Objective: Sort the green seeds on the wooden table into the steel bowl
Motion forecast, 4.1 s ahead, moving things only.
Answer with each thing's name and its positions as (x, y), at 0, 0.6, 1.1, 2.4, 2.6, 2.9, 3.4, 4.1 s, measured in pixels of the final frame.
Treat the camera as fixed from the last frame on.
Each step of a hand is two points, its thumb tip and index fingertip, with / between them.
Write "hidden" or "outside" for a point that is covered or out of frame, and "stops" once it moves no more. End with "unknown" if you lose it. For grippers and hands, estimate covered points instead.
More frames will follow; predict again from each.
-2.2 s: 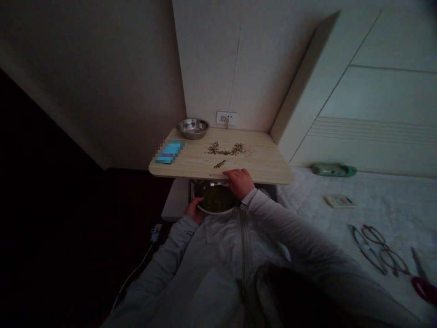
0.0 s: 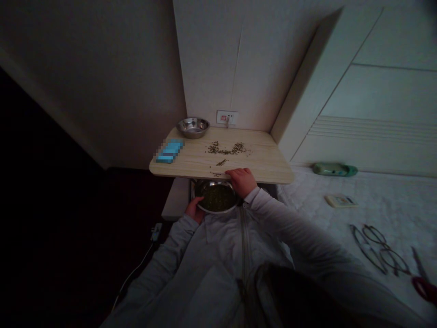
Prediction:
steel bowl of green seeds: (218, 197) (218, 197) (218, 196) (218, 197) (217, 197) (217, 196) (224, 204) (220, 200)
clear plastic scraper card: (218, 173) (217, 170) (216, 174) (217, 168) (211, 165) (214, 173) (231, 167) (240, 158)
left hand: (205, 198)/(208, 193) (205, 198)/(208, 193) (205, 198)/(208, 193) (205, 198)/(207, 194) (205, 198)/(208, 193) (205, 198)/(208, 194) (208, 207)/(210, 193) (206, 201)/(210, 197)
right hand: (232, 179)/(225, 173) (229, 176)/(223, 168) (227, 181)/(220, 175) (228, 176)/(221, 170) (222, 170)/(216, 163) (225, 180)/(218, 174) (239, 171)/(234, 165) (247, 158)/(245, 156)

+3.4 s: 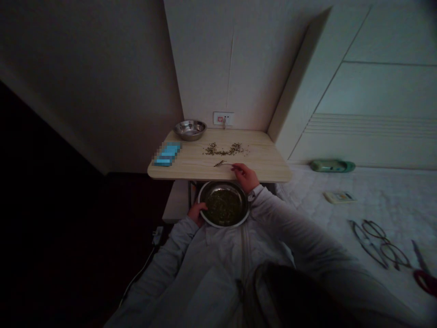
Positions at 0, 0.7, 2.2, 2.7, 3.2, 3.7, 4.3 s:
steel bowl of green seeds: (223, 205) (219, 201) (215, 200) stops
clear plastic scraper card: (228, 168) (237, 158) (239, 157) (237, 158) (228, 160) (225, 161) (222, 164)
left hand: (207, 209)/(209, 194) (205, 203)/(208, 198) (202, 202)/(204, 198) stops
right hand: (236, 171)/(232, 166) (244, 158)/(243, 156) (245, 157)/(243, 155) (242, 158)/(241, 156) (235, 160)/(234, 158) (231, 161)/(230, 159) (228, 163)/(227, 163)

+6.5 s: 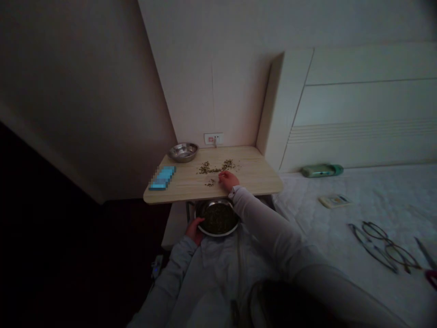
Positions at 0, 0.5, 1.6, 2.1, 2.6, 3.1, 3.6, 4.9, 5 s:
steel bowl of green seeds: (218, 218) (215, 215) (216, 216) (216, 216) (216, 215) (215, 215) (214, 216) (209, 213) (210, 213)
clear plastic scraper card: (214, 179) (213, 182) (211, 184) (210, 185) (211, 189) (207, 185) (207, 189) (205, 185) (206, 184)
left hand: (206, 220)/(209, 214) (204, 219)/(206, 214) (204, 219)/(207, 212) (204, 219)/(206, 214) (204, 219)/(206, 214) (204, 218)/(207, 213) (204, 218)/(205, 215) (199, 217)/(199, 212) (199, 217)/(201, 212)
right hand: (220, 178)/(218, 177) (221, 179)/(219, 180) (218, 182)/(216, 181) (218, 183)/(217, 184) (218, 186)/(218, 188) (215, 181)/(213, 181) (214, 184)/(212, 185) (213, 184)/(211, 183) (215, 181)/(213, 181)

